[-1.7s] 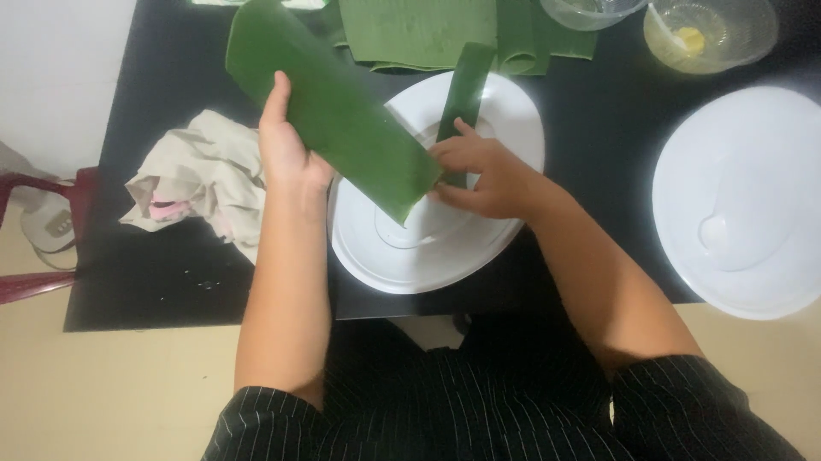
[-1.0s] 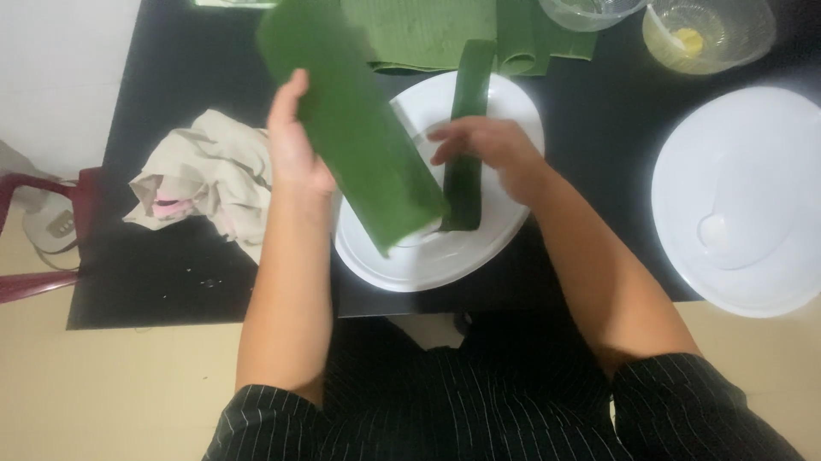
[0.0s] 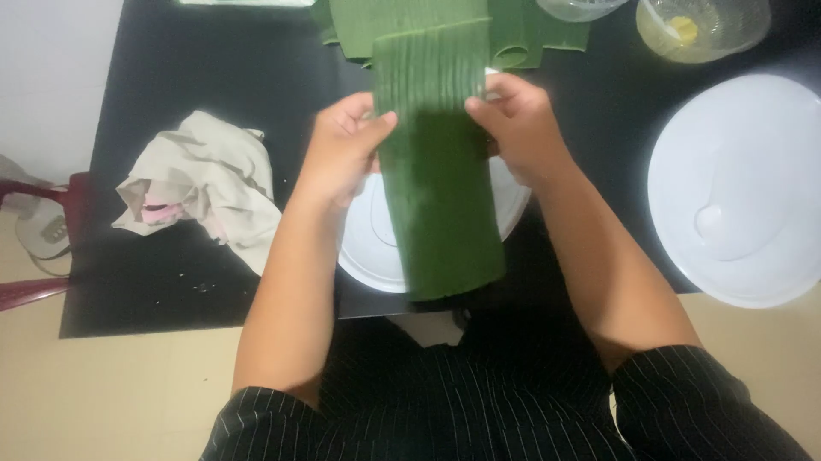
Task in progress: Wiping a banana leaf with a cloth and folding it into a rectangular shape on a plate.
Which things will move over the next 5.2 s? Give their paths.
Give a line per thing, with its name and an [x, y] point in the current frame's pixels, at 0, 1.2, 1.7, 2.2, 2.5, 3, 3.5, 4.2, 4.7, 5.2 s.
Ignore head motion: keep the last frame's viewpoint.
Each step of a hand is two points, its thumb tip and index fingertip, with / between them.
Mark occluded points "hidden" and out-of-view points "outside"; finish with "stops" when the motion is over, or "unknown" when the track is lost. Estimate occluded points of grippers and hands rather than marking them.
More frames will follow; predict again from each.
wide banana leaf piece: [436, 160] [361, 143] [392, 149] [441, 168] [438, 176] stops
left hand: [395, 114]/[391, 123] [328, 85]/[336, 77] [360, 93]/[376, 68] [398, 124]/[406, 101] [397, 120]/[400, 114] [404, 123]/[401, 101] [404, 126]/[354, 132] [406, 123]/[394, 125] [404, 123]/[352, 130] [405, 125]/[363, 135]
right hand: [471, 102]/[468, 106] [452, 33]/[454, 22] [467, 28]/[411, 58] [475, 117]/[481, 115] [470, 114]/[474, 118] [462, 117]/[460, 105] [462, 117]/[453, 101] [463, 115]/[456, 100] stops

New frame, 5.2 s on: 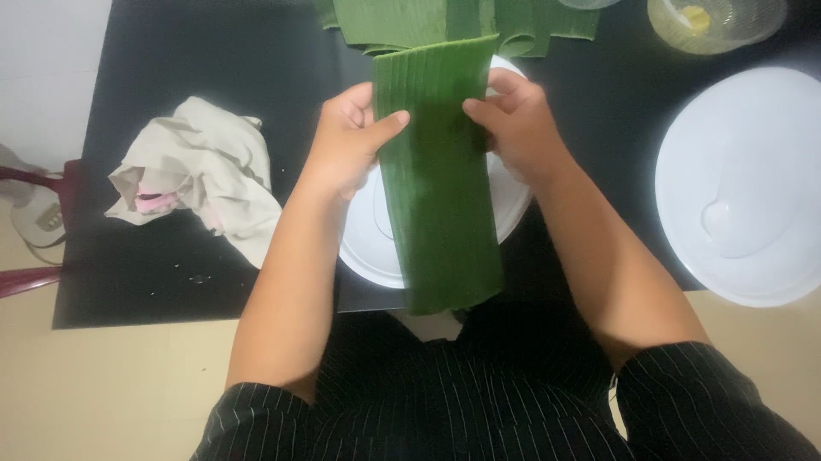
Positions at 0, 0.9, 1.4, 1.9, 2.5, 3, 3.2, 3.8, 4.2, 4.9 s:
left hand: [405, 115]/[362, 124] [403, 115]/[409, 95] [372, 137]/[401, 127] [415, 131]/[409, 96] [434, 150]/[414, 84] [427, 148]/[416, 84] [426, 145]/[415, 81] [417, 132]/[409, 71] stops
right hand: [467, 103]/[462, 86] [472, 106]/[460, 96] [487, 114]/[462, 123] [484, 107]/[456, 117] [465, 111]/[464, 90] stops

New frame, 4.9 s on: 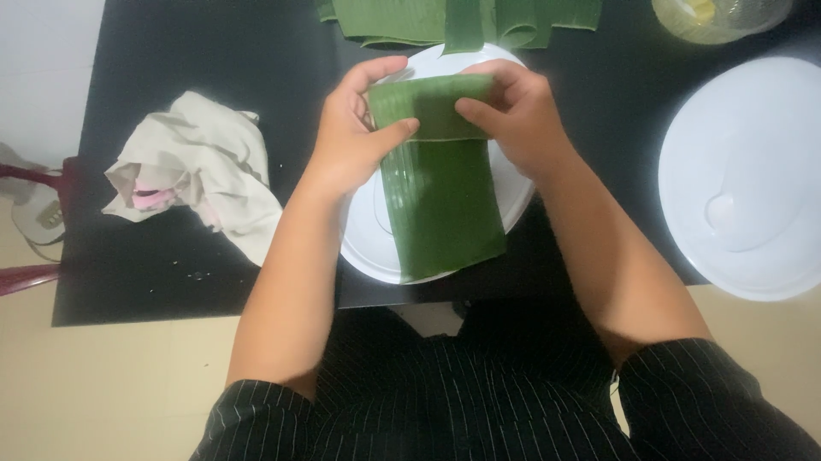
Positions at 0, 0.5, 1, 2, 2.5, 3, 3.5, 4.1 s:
wide banana leaf piece: [437, 169] [438, 169] [440, 169] [435, 178] [432, 189] [416, 228] [407, 232] [416, 222]
left hand: [413, 124]/[405, 65] [413, 123]/[407, 67] [413, 123]/[406, 68] [410, 127]/[407, 84] [413, 120]/[410, 112] [434, 161]/[429, 147] [434, 146]/[431, 149] [413, 118]/[419, 127]
right hand: [459, 106]/[463, 83] [461, 104]/[461, 83] [461, 105]/[462, 83] [453, 114]/[457, 93] [448, 127]/[450, 109] [446, 150]/[446, 151] [438, 153]/[441, 159] [441, 140]/[441, 142]

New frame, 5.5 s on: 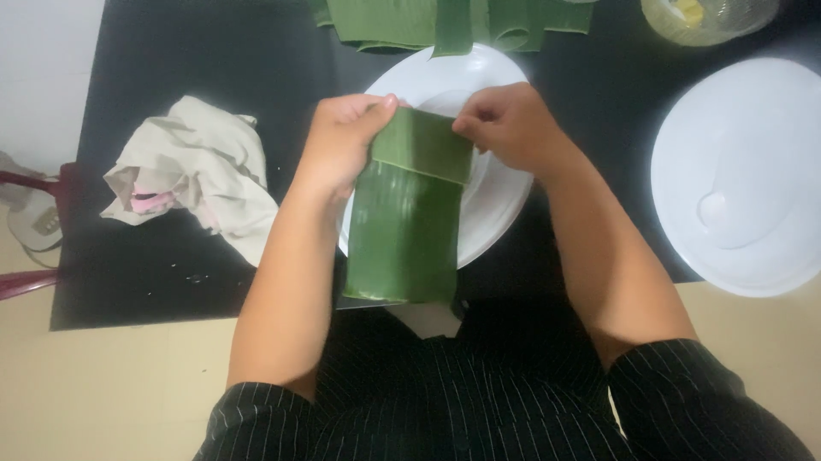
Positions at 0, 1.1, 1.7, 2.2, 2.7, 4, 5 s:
wide banana leaf piece: [407, 201] [420, 180] [432, 140] [432, 120] [438, 163] [437, 180] [446, 231]
left hand: [394, 97]/[410, 107] [364, 74]/[393, 108] [405, 108]/[404, 83] [404, 111]/[409, 88] [367, 111]/[402, 107] [414, 120]/[411, 119] [433, 164]/[433, 162]
right hand: [450, 122]/[467, 139] [458, 101]/[454, 90] [459, 107]/[458, 87] [463, 103]/[456, 83] [497, 111]/[464, 118] [459, 124]/[461, 117] [445, 163]/[453, 165]

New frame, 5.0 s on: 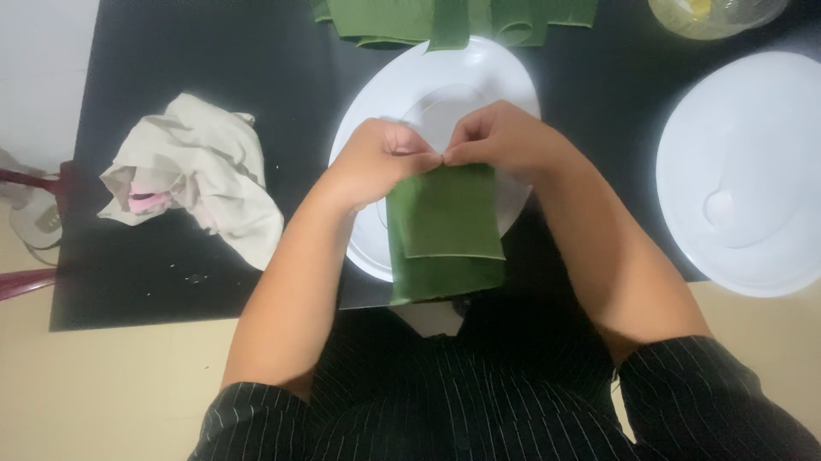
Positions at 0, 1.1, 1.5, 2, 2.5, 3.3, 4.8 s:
wide banana leaf piece: [446, 228] [436, 184] [429, 178] [449, 168] [431, 121] [431, 103] [440, 182]
left hand: [433, 161]/[433, 159] [402, 103]/[405, 117] [388, 96]/[385, 120] [388, 143]/[406, 76] [380, 86]/[376, 113] [401, 107]/[405, 92] [416, 114]/[420, 114]
right hand: [446, 159]/[454, 162] [471, 106]/[480, 122] [468, 109]/[472, 118] [476, 85]/[476, 96] [471, 92]/[465, 103] [467, 98]/[464, 93] [458, 105]/[452, 107]

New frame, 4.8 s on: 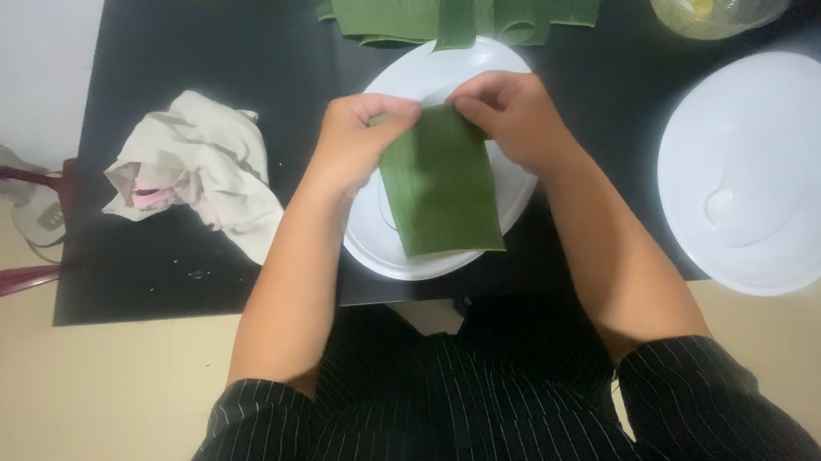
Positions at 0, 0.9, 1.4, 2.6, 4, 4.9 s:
wide banana leaf piece: [441, 179] [439, 189] [432, 198] [437, 156] [416, 101] [428, 76]
left hand: [418, 111]/[421, 111] [415, 119]/[419, 125] [424, 125]/[427, 127] [384, 83]/[389, 99] [365, 70]/[349, 111] [396, 102]/[402, 96]
right hand: [459, 103]/[453, 104] [446, 126]/[449, 125] [435, 125]/[438, 129] [470, 79]/[475, 89] [481, 68]/[457, 103] [467, 96]/[460, 84]

